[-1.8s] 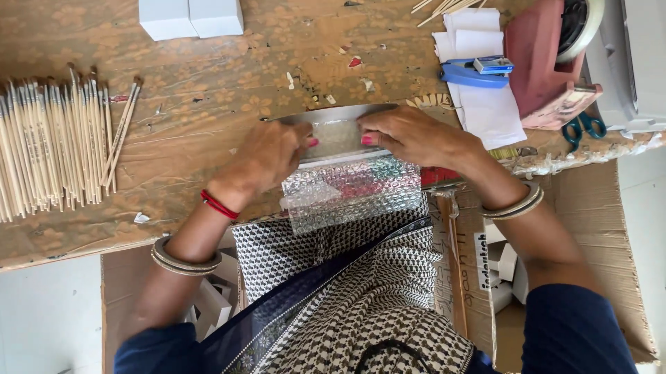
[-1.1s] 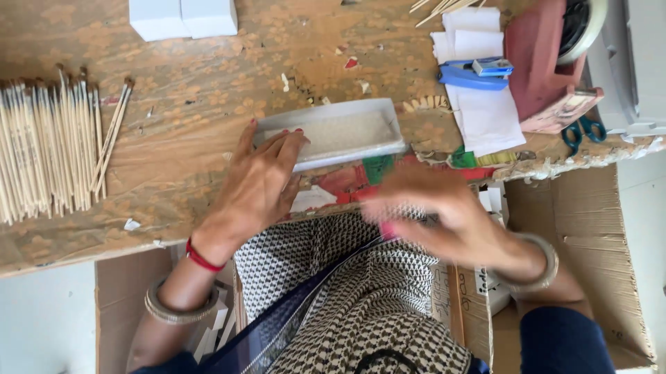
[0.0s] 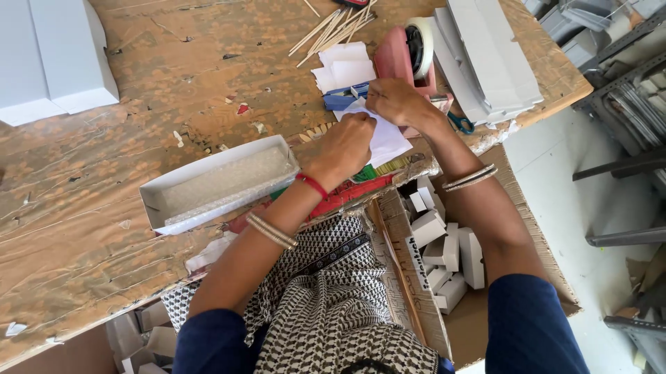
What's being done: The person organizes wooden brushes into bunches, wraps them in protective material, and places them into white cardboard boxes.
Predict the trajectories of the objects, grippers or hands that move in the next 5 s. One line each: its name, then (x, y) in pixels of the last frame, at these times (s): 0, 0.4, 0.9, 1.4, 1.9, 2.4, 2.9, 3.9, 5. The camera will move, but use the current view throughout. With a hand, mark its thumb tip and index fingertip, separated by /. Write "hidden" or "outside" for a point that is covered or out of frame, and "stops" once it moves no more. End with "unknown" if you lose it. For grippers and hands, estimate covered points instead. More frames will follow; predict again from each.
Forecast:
white paper sheet: (379, 135) (399, 104) (259, 168) (246, 162) (258, 162) (261, 154) (243, 158) (196, 168) (196, 168)
small blue staple box: (361, 89) (361, 89) (361, 89) (361, 89) (361, 89) (365, 74) (229, 169) (215, 167) (215, 167)
bunch of wooden brushes: outside outside outside outside outside outside outside outside (325, 286)
left hand: (357, 140)/(365, 131) (383, 123)/(382, 102) (224, 164)/(241, 144) (201, 173)/(183, 165) (251, 174)/(251, 162) (250, 178)/(250, 153) (251, 169)/(247, 155) outside (299, 326)/(298, 284)
right hand: (369, 100)/(377, 105) (415, 97)/(408, 100) (306, 150)/(309, 134) (301, 150)/(315, 146) (290, 155)/(303, 149) (366, 81)/(378, 67) (274, 140)/(274, 121) (322, 166)/(321, 159) (304, 301)/(299, 284)

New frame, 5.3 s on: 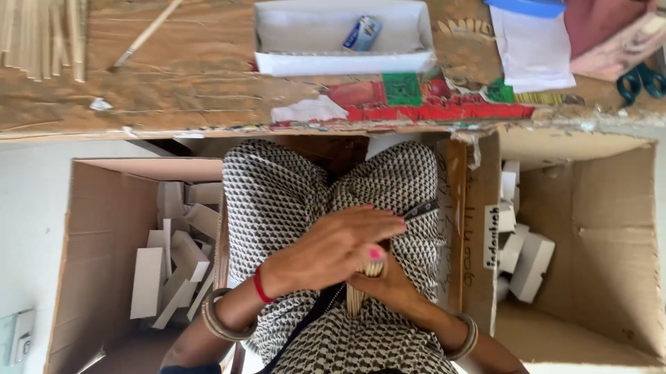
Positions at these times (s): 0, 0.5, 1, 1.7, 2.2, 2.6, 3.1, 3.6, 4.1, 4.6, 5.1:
bunch of wooden brushes: (364, 272) (372, 246) (379, 215) (376, 215) (376, 214) stops
left hand: (367, 249)/(400, 227) (321, 212)/(350, 216) (334, 201)/(344, 198) (349, 201)/(352, 209) (342, 192)/(350, 199) (344, 196)/(351, 201) (346, 198)/(350, 205) (319, 189)/(329, 202) (331, 194)/(336, 208) (332, 191)/(343, 203) (334, 192)/(334, 206)
right hand: (345, 275)/(350, 240) (354, 280)/(360, 252) (357, 236)/(358, 218) (355, 237)/(353, 224) (354, 236)/(351, 223) (353, 236)/(346, 230) (349, 238)/(344, 227) (356, 233)/(360, 222) (355, 235)/(354, 220) (357, 235)/(351, 228) (360, 236)/(357, 225)

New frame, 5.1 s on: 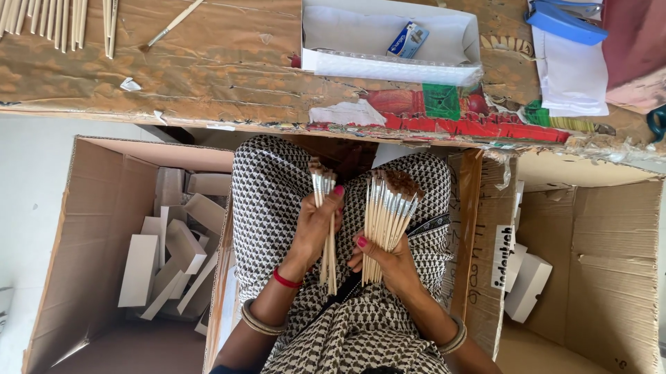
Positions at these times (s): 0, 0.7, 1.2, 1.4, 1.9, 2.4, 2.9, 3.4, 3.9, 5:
bunch of wooden brushes: (381, 218) (370, 218) (367, 219) (365, 218) (364, 218) (361, 217) (360, 218) (344, 219) (336, 239) (324, 211)
left hand: (343, 196)/(341, 210) (359, 201)/(357, 195) (362, 201)/(359, 199) (352, 196)/(347, 198) (350, 200)/(346, 198) (351, 196)/(349, 193) (354, 200)/(351, 190) (355, 193)/(352, 185) (352, 229)/(345, 218) (346, 197)/(343, 189)
right hand: (364, 242)/(361, 231) (362, 241)/(355, 231) (360, 242)/(352, 234) (362, 241)/(355, 241) (369, 240)/(361, 234) (370, 240)/(362, 232) (371, 242)/(367, 236) (368, 244)/(360, 246) (368, 264)/(360, 257) (369, 244)/(356, 255)

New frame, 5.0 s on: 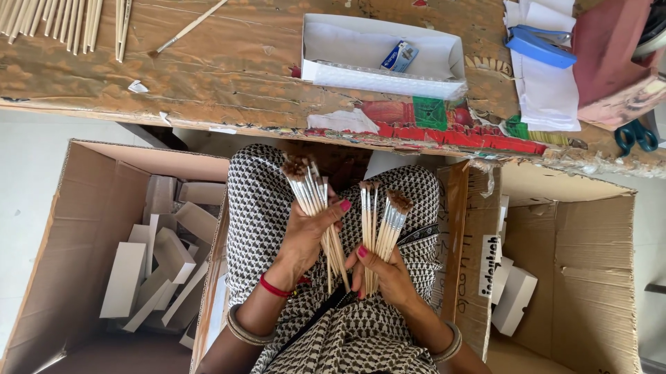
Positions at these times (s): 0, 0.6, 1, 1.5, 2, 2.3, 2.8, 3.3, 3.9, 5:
small blue staple box: (400, 56) (400, 56) (400, 56) (400, 56) (400, 56) (400, 56) (400, 56) (400, 56) (400, 56) outside
bunch of wooden brushes: (323, 218) (342, 220) (343, 221) (344, 222) (344, 224) (345, 223) (319, 242) (262, 251) (183, 9) (370, 37)
left hand: (345, 204)/(342, 197) (366, 212)/(365, 202) (365, 218)/(363, 203) (371, 217)/(364, 195) (368, 214)/(364, 204) (374, 217)/(372, 205) (341, 225)/(332, 212) (274, 227)/(266, 221) (216, 35)/(200, 27) outside
right hand: (365, 252)/(352, 264) (363, 245)/(352, 258) (371, 251)/(357, 281) (372, 255)/(358, 284) (377, 260)/(366, 286) (372, 253)/(366, 283) (368, 203)/(366, 210) outside outside (366, 56)/(378, 30)

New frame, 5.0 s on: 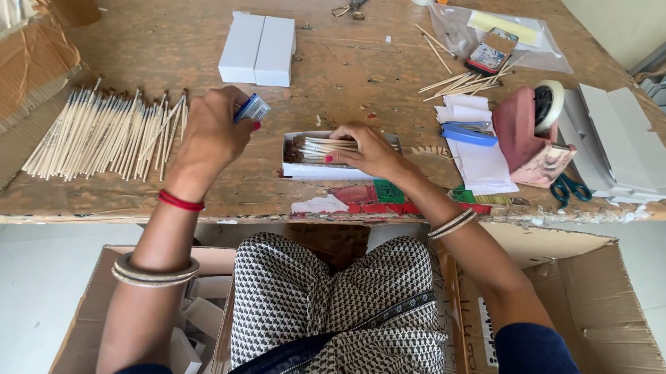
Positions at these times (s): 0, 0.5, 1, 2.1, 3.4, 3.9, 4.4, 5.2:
small blue staple box: (252, 110) (418, 144) (441, 161) stops
bunch of wooden brushes: (125, 135) (125, 135) (125, 135) (102, 132) (80, 115) (94, 123) (375, 275) (371, 314)
left hand: (257, 124)/(253, 111) (270, 129)/(264, 113) (203, 124)/(217, 124) (121, 124)/(85, 116) (84, 97)/(73, 93) (137, 140)/(132, 130) unknown
right hand: (331, 162)/(338, 144) (437, 145)/(428, 123) (424, 178)/(416, 162) (427, 186)/(422, 177) (419, 183)/(416, 172) (425, 181)/(422, 174) (360, 298)/(358, 286) (352, 335)/(350, 325)

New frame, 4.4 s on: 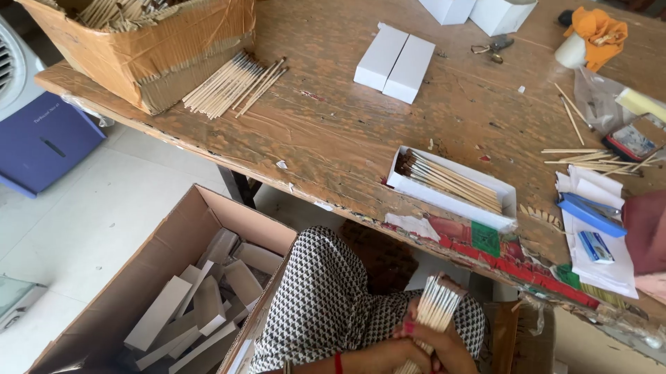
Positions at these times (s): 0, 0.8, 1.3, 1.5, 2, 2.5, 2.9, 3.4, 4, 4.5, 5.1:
bunch of wooden brushes: (432, 317) (424, 352) (417, 345) (423, 344) (433, 345) (427, 344) (429, 345) (429, 344) (421, 338) stops
right hand: (413, 333)/(411, 319) (388, 364)/(389, 353) (395, 357)/(401, 339) (399, 353)/(403, 340) (408, 352)/(406, 345) (404, 354)/(404, 346) (405, 355)/(400, 349) (404, 354)/(399, 352) (403, 351)/(400, 341) (406, 353)/(408, 340) (407, 352)/(404, 347)

